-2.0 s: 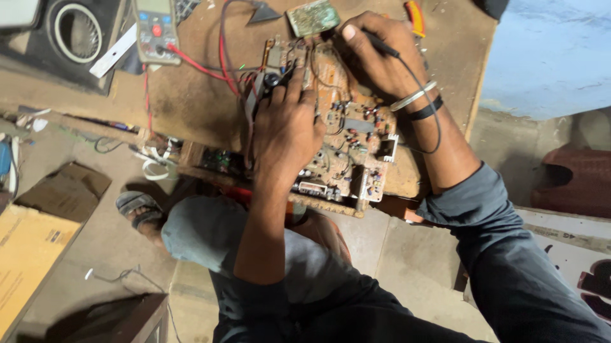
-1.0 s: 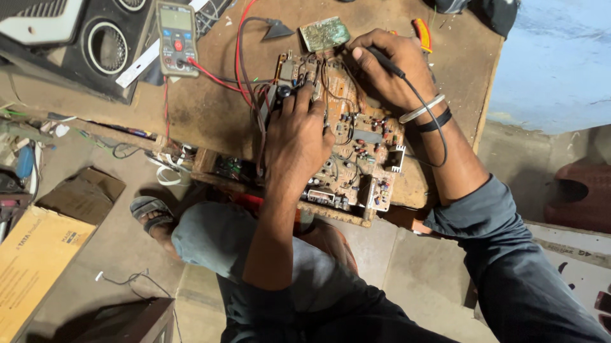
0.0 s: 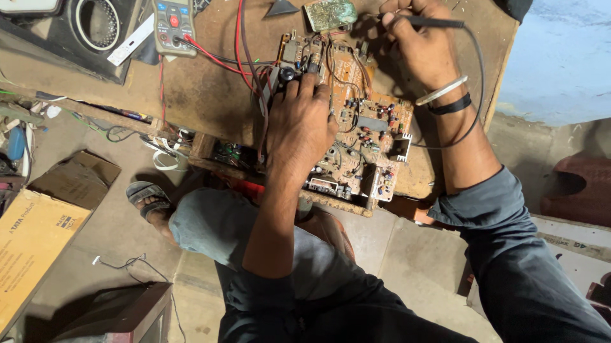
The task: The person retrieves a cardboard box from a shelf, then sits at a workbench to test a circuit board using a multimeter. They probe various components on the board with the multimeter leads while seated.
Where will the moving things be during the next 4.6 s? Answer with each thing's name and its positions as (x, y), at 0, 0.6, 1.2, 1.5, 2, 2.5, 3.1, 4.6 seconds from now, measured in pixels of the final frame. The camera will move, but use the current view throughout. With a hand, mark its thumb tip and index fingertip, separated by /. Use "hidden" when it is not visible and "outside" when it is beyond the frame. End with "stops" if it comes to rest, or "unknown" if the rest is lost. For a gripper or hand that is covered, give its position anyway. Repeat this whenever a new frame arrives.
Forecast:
black multimeter probe: (428, 22) (422, 18) (418, 19) (418, 19) (416, 20) (414, 22) (408, 30) (412, 35)
right hand: (392, 18)/(387, 13) (399, 28)/(400, 39) (392, 31)/(392, 44) (393, 25)/(391, 42) (391, 30)/(389, 46) (388, 35)/(388, 47) (383, 41)/(388, 51) (383, 51)/(390, 56)

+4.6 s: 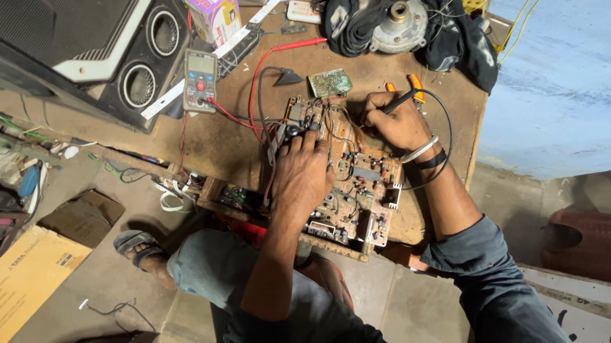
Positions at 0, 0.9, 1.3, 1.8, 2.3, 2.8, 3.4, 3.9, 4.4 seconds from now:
black multimeter probe: (394, 104) (386, 114) (377, 118) (363, 111) (348, 97) (344, 103) (338, 103) stops
left hand: (327, 171)/(320, 143) (327, 170)/(321, 144) (327, 165)/(321, 143) (334, 168)/(326, 148) (339, 185)/(327, 167) (344, 179)/(329, 167) (341, 171)/(325, 169) stops
right hand: (372, 115)/(378, 119) (362, 129)/(363, 130) (354, 132)/(350, 132) (342, 122)/(336, 120) (324, 112)/(317, 118) (322, 118)/(320, 124) (321, 120)/(327, 120) (319, 123)/(321, 127) (317, 124)/(318, 128)

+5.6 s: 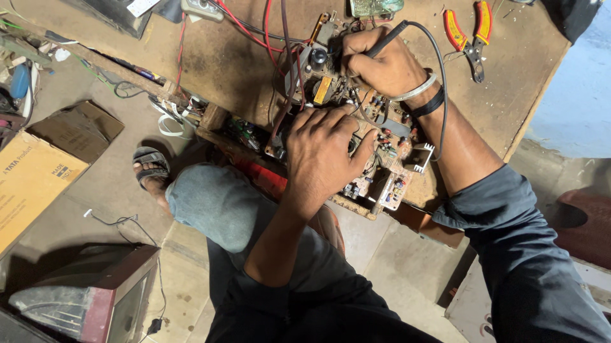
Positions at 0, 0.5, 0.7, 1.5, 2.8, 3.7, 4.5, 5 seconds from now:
black multimeter probe: (383, 43) (383, 45) (383, 45) (387, 40) (381, 83) (395, 61) (371, 46) (364, 58)
left hand: (373, 131)/(353, 124) (374, 133)/(354, 124) (374, 133)/(354, 124) (374, 136)/(354, 125) (380, 144)/(366, 119) (378, 138)/(362, 114) (282, 99)/(283, 96) (290, 106)/(289, 87)
right hand: (352, 62)/(351, 68) (352, 64)/(350, 69) (354, 65)/(353, 71) (354, 62)/(356, 72) (341, 85)/(332, 74) (355, 65)/(355, 51) (350, 61)/(351, 55) (347, 73)/(345, 67)

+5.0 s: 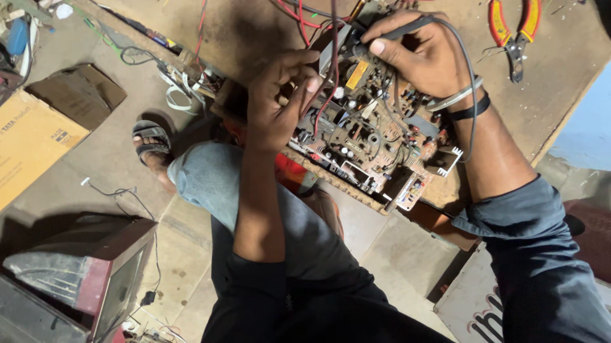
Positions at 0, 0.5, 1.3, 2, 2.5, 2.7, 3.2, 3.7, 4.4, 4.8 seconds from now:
black multimeter probe: (401, 30) (395, 32) (394, 27) (391, 39) (397, 29) (396, 31) (395, 29) (398, 25) (394, 23) (391, 32)
left hand: (313, 78)/(314, 58) (288, 72)/(321, 50) (306, 63)/(320, 32) (323, 46)/(327, 33) stops
right hand: (380, 47)/(377, 40) (368, 46)/(368, 37) (369, 45)/(364, 36) (364, 55)/(361, 40) (365, 46)/(362, 38) (362, 48)/(361, 37) (361, 48)/(360, 38) (363, 45)/(361, 36) (361, 43)/(359, 34) (360, 52)/(357, 40)

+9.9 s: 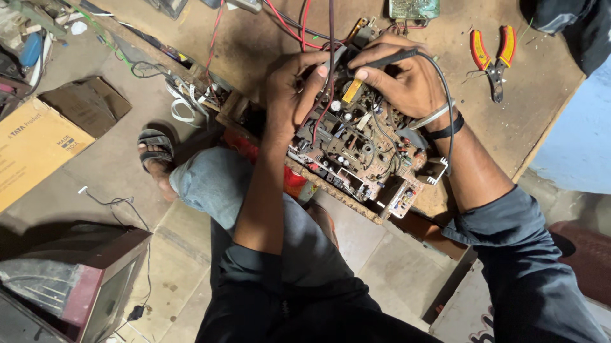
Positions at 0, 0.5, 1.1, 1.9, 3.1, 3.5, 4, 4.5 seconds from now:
left hand: (322, 66)/(326, 54) (322, 67)/(326, 56) (323, 67)/(328, 56) (321, 68)/(326, 55) (320, 70)/(325, 63) (321, 73)/(329, 64) (318, 69)/(325, 63) (323, 75)/(329, 66)
right hand: (357, 77)/(356, 66) (358, 74)/(357, 62) (360, 71)/(360, 59) (353, 81)/(351, 70) (366, 86)/(358, 74) (366, 85)/(357, 74) (371, 84)/(363, 75) (370, 90)/(361, 81)

